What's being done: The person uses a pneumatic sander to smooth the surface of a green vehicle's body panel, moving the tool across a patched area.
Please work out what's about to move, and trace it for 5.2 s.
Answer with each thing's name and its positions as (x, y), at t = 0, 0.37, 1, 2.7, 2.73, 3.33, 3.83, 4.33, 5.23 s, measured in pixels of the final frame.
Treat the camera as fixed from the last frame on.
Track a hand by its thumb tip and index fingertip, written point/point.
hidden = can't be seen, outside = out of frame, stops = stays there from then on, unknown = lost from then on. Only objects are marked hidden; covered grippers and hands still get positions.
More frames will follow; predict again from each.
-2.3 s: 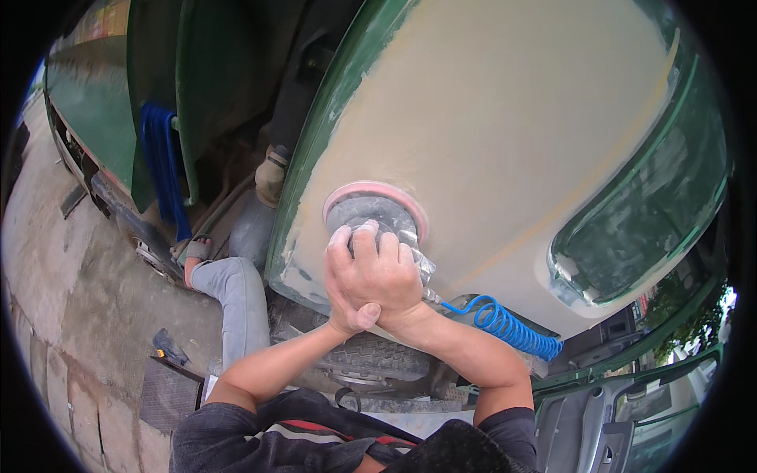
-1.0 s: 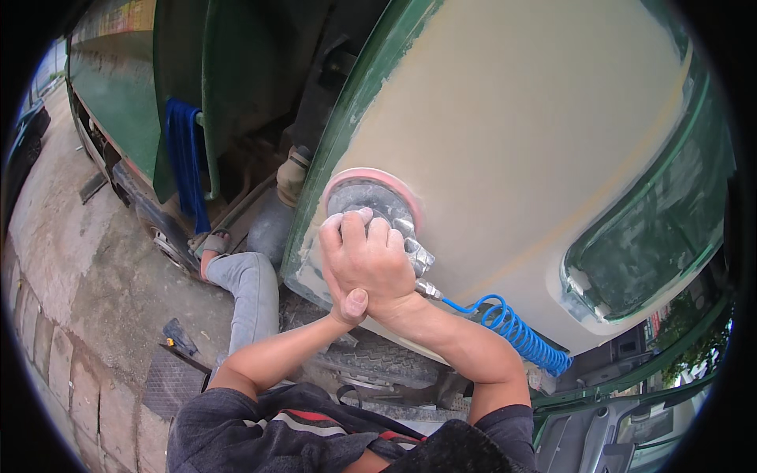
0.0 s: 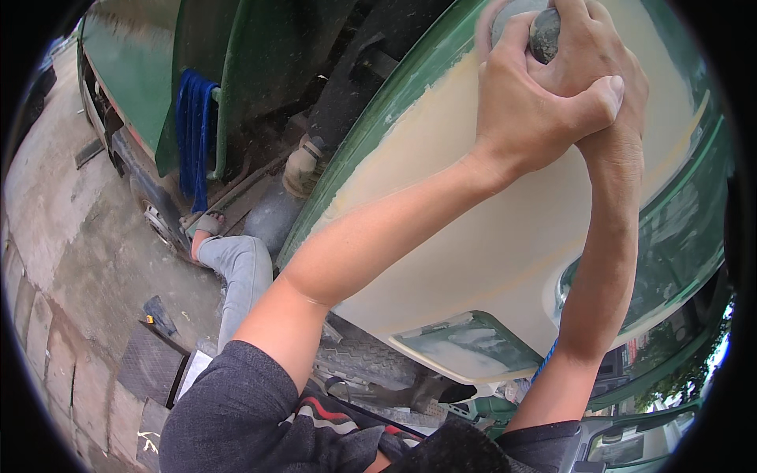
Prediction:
pneumatic orbital sander with pink pad: (538, 38) (475, 112) (409, 199) (582, 7) (582, 12) (535, 72) (492, 107) (449, 157) (380, 230)
left hand: (626, 87)/(580, 29) (518, 185)/(476, 94) (401, 277)/(379, 196) (654, 54)/(607, 18) (653, 59)/(606, 21) (600, 131)/(555, 58) (545, 178)/(505, 92) (474, 234)/(437, 144) (369, 298)/(354, 224)
right hand: (529, 55)/(552, 30) (472, 118)/(482, 107) (386, 209)/(391, 200) (585, 21)/(608, 7) (581, 24)/(604, 8) (533, 76)/(562, 51) (491, 122)/(518, 95) (445, 163)/(452, 165) (353, 239)/(360, 223)

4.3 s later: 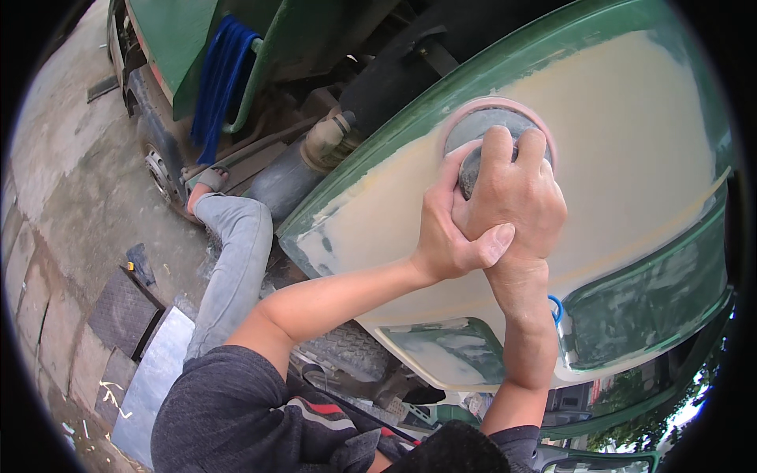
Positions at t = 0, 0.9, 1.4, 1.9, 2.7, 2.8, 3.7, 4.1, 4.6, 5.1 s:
pneumatic orbital sander with pink pad: (494, 156) (399, 215) (420, 217) (468, 264) (463, 242) (481, 262) (516, 263) (492, 149) (543, 255) (540, 212)
left hand: (507, 236)/(482, 141) (378, 283)/(371, 204) (376, 281)/(377, 193) (436, 336)/(452, 248) (437, 321)/(439, 212) (448, 345)/(467, 246) (489, 335)/(499, 267) (454, 165)/(450, 121) (524, 329)/(523, 228) (535, 280)/(523, 181)
right hand: (487, 161)/(497, 164) (370, 219)/(383, 203) (406, 211)/(424, 209) (451, 261)/(476, 261) (440, 237)/(466, 235) (466, 263)/(490, 261) (501, 266)/(524, 269) (482, 143)/(496, 154) (528, 252)/(542, 264) (508, 189)/(529, 204)

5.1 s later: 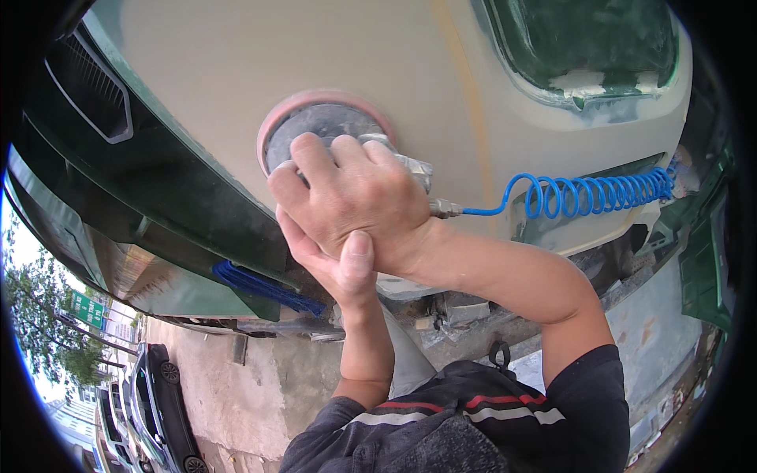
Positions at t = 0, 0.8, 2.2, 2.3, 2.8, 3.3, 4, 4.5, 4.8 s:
pneumatic orbital sander with pink pad: (331, 158) (294, 126) (218, 79) (223, 70) (282, 8) outside outside (190, 15) outside
left hand: (365, 230)/(304, 168) (316, 200)/(267, 139) (184, 152)/(174, 98) (179, 147)/(172, 87) (261, 41)/(231, 18) outside outside (119, 74)/(137, 31) outside
right hand: (304, 195)/(309, 186) (262, 169)/(265, 160) (205, 137)/(195, 114) (201, 130)/(192, 106) (249, 53)/(240, 17) (257, 22)/outside (202, 26)/outside (155, 63)/(152, 40) outside

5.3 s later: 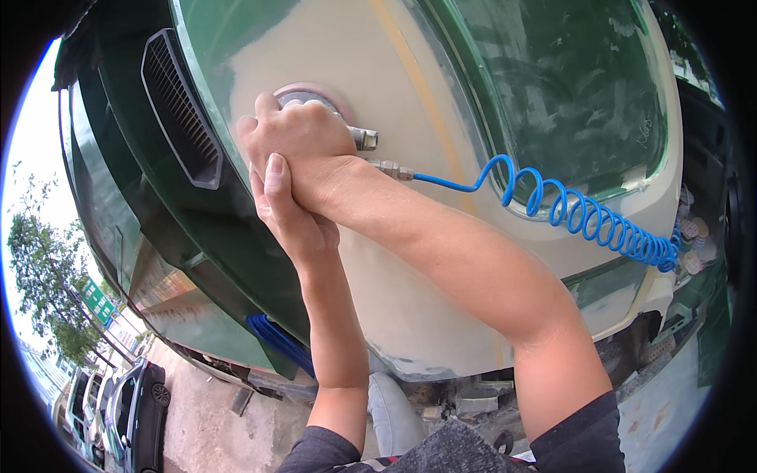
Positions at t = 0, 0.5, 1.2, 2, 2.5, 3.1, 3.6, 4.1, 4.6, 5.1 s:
pneumatic orbital sander with pink pad: (307, 125) (307, 147) (335, 133) (350, 114) (360, 151) (307, 200) (343, 191) (377, 178) (317, 237) (369, 256)
left hand: (268, 163)/(271, 124) (276, 182)/(271, 142) (310, 160)/(302, 121) (335, 123)/(315, 106) (352, 175)/(326, 142) (283, 244)/(273, 203) (364, 224)/(331, 190) (431, 197)/(378, 158) (312, 271)/(298, 236) (394, 299)/(359, 252)
right hand: (277, 158)/(275, 137) (285, 163)/(281, 142) (300, 153)/(301, 127) (323, 128)/(323, 98) (332, 162)/(335, 142) (277, 221)/(280, 210) (338, 203)/(337, 184) (380, 184)/(382, 155) (302, 247)/(301, 239) (361, 269)/(365, 260)

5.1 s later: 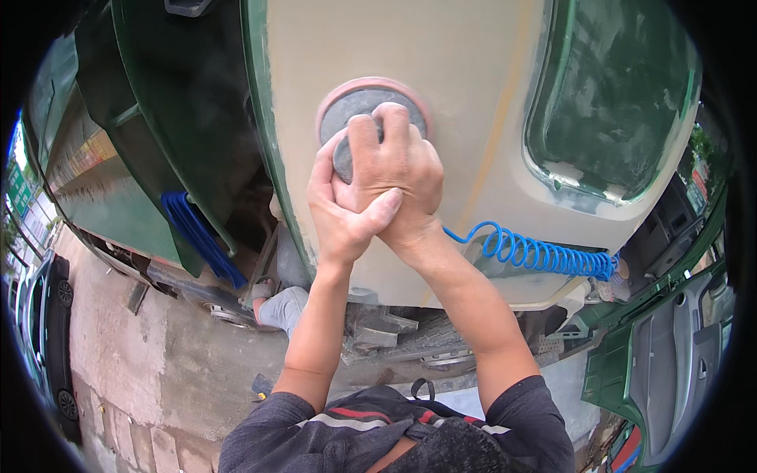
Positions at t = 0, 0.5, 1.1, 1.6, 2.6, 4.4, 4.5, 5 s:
pneumatic orbital sander with pink pad: (371, 137) (437, 150) (427, 163) (373, 176) (381, 195) (378, 183) (413, 183) (390, 135)
left hand: (397, 195)/(353, 130) (477, 215)/(440, 140) (459, 228)/(418, 152) (407, 234)/(368, 172) (419, 277)/(379, 204) (404, 248)/(350, 188) (434, 255)/(379, 183) (419, 214)/(362, 141)
right hand: (349, 151)/(365, 140) (423, 162)/(451, 147) (415, 172)/(438, 157) (351, 191)/(362, 172) (365, 214)/(375, 191) (360, 204)/(370, 194) (379, 195)/(393, 184) (369, 160)/(385, 159)

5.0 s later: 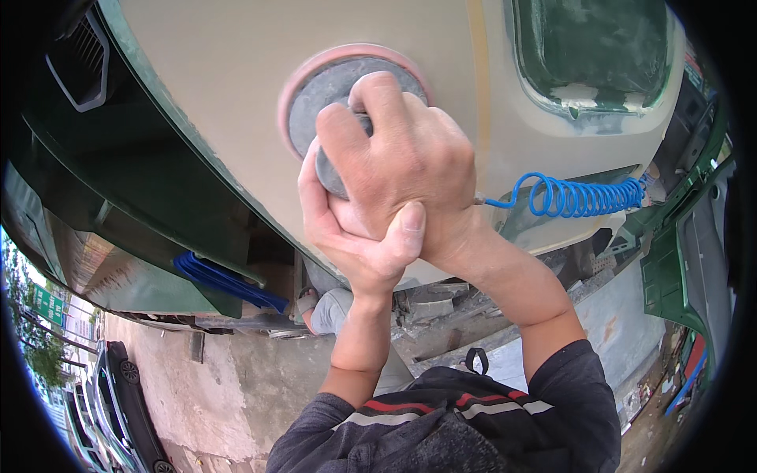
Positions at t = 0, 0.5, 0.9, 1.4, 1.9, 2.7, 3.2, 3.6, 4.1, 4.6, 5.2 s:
pneumatic orbital sander with pink pad: (355, 128) (302, 116) (345, 73) (375, 79) (337, 106) outside (299, 47) (244, 19) (296, 76) outside (284, 84)
left hand: (423, 220)/(329, 144) (375, 189)/(292, 123) (457, 130)/(343, 66) (476, 122)/(365, 62) (420, 145)/(337, 94) outside (409, 2)/outside outside (387, 62)/(288, 28) outside (360, 59)/(276, 38)
right hand: (343, 167)/(360, 160) (308, 148)/(307, 132) (348, 118)/(347, 98) (377, 96)/(379, 62) (347, 118)/(346, 95) outside (313, 30)/outside (278, 7)/outside (313, 58)/(309, 20) outside (312, 65)/(293, 34)

